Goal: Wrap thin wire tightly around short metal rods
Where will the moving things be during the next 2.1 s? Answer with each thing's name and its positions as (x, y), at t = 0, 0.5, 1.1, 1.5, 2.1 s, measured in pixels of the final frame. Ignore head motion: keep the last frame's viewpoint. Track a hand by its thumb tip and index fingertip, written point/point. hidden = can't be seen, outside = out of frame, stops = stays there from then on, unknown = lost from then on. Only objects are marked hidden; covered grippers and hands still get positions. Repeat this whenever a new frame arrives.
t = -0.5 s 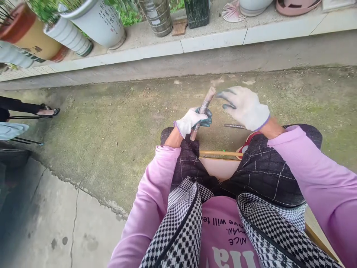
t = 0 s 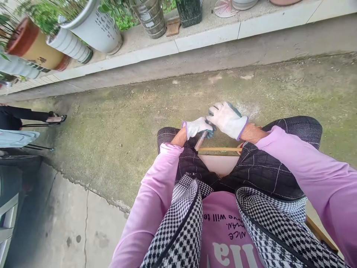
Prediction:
thick wire-wrapped rod: (204, 134) (213, 107) (216, 129) (225, 108) (221, 98)
right hand: (213, 118)/(212, 123) (220, 114)/(221, 114) (222, 137)/(229, 135) (231, 116)/(234, 116) (221, 108)/(226, 110)

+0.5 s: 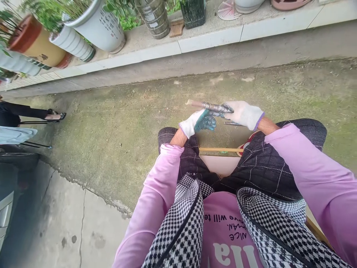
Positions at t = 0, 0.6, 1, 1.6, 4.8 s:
thick wire-wrapped rod: (215, 107) (218, 130) (227, 109) (224, 99) (224, 116)
left hand: (214, 108)/(218, 116) (211, 123)/(210, 120) (213, 122)/(213, 120) (217, 126)/(217, 124) (213, 127)/(217, 127)
right hand: (222, 115)/(223, 114) (224, 137)/(230, 136) (233, 117)/(236, 117) (223, 109)/(228, 111) (221, 120)/(227, 118)

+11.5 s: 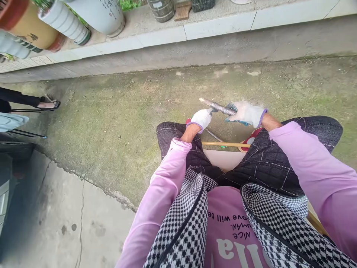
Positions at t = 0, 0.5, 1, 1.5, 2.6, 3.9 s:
thick wire-wrapped rod: (224, 109) (223, 105) (224, 113) (231, 122) (226, 128) (228, 104)
right hand: (223, 122)/(225, 116) (228, 112)/(227, 105) (220, 126)/(232, 122) (232, 129)/(237, 125) (234, 138)/(239, 133) (229, 115)/(233, 114)

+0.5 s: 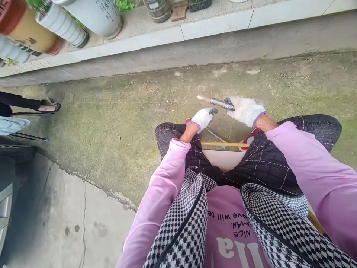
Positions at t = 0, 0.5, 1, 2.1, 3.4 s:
thick wire-wrapped rod: (222, 104) (223, 112) (230, 121) (225, 128) (227, 103)
right hand: (227, 112)/(226, 104) (219, 126)/(231, 121) (232, 128)/(237, 125) (234, 138)/(239, 132) (228, 114)/(232, 113)

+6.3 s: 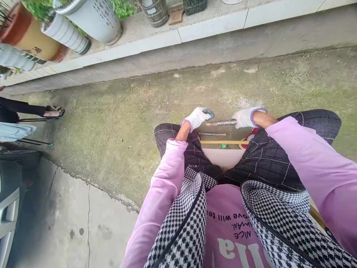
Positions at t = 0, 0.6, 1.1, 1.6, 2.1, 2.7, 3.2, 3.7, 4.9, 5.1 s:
thick wire-wrapped rod: hidden (223, 124) (224, 105) (222, 108) (220, 109) (218, 107) (225, 116) (214, 104) (221, 94) (232, 70)
left hand: (212, 118)/(213, 117) (214, 115)/(210, 114) (215, 118)/(215, 116) (218, 109)/(215, 105) (213, 103)/(211, 104) (210, 97)/(207, 102) (218, 101)/(213, 106) (204, 94)/(203, 100) (210, 94)/(211, 97) (217, 103)/(217, 104)

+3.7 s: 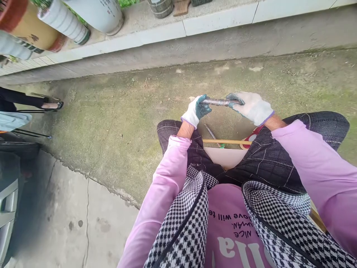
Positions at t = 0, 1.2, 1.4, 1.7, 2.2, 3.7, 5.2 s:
thick wire-wrapped rod: (218, 102) (225, 92) (239, 67) (223, 96) (237, 68) (227, 101) (224, 78)
left hand: (208, 91)/(207, 97) (215, 91)/(215, 94) (221, 101)/(221, 102) (214, 93)/(219, 91) (223, 96)/(227, 93) (216, 95)/(218, 94) unknown
right hand: (229, 104)/(225, 100) (228, 99)/(228, 92) (235, 80)/(239, 74) (235, 97)/(231, 94) (237, 76)/(238, 74) (237, 100)/(232, 100) (235, 85)/(232, 81)

